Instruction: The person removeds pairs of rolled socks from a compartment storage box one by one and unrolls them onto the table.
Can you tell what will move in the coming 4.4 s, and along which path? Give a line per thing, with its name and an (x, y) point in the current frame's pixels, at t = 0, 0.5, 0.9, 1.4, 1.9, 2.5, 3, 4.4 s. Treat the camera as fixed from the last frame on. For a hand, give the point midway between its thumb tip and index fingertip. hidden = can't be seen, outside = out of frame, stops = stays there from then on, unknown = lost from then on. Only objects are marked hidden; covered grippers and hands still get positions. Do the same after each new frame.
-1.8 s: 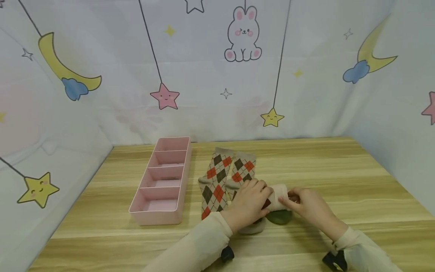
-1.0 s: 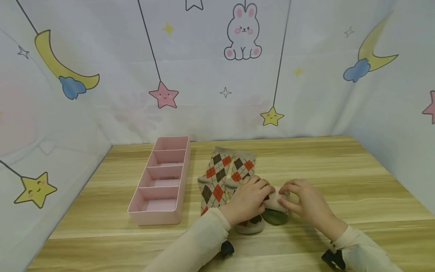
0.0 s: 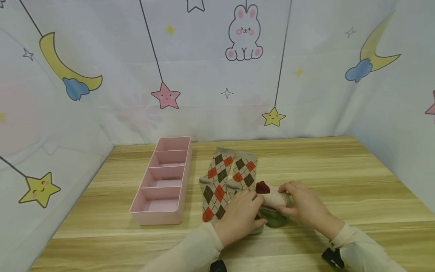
cream striped sock with green toe: (273, 204) (272, 204) (272, 202) (272, 200) (273, 198) (273, 198) (273, 194) (273, 191)
cream striped sock with green toe: (273, 199) (271, 198) (269, 188) (270, 184) (269, 179) (270, 177) (271, 171) hidden
right hand: (273, 199) (271, 198) (270, 188) (269, 178) (269, 178) (272, 178) (273, 171) (272, 165)

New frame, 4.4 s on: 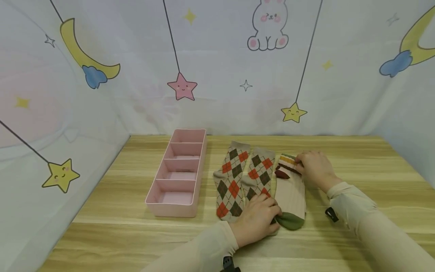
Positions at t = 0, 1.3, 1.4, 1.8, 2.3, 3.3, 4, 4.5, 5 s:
right hand: (290, 164) (291, 155) (292, 154) (292, 152) (290, 153) (288, 154) (289, 150) (290, 144) (290, 141)

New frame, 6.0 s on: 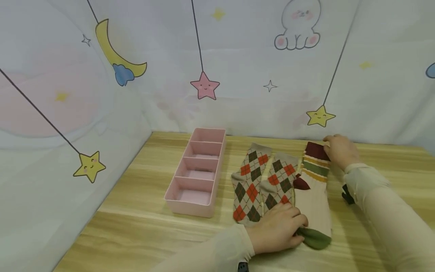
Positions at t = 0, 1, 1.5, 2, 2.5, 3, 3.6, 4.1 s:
cream striped sock with green toe: (312, 196) (313, 195) (318, 190) (339, 193) (348, 200) (347, 204) stops
left hand: (299, 231) (298, 226) (306, 218) (331, 224) (343, 233) (344, 239) (344, 243) (348, 246)
right hand: (318, 144) (315, 151) (323, 142) (342, 143) (351, 149) (347, 154) (344, 156) (344, 155)

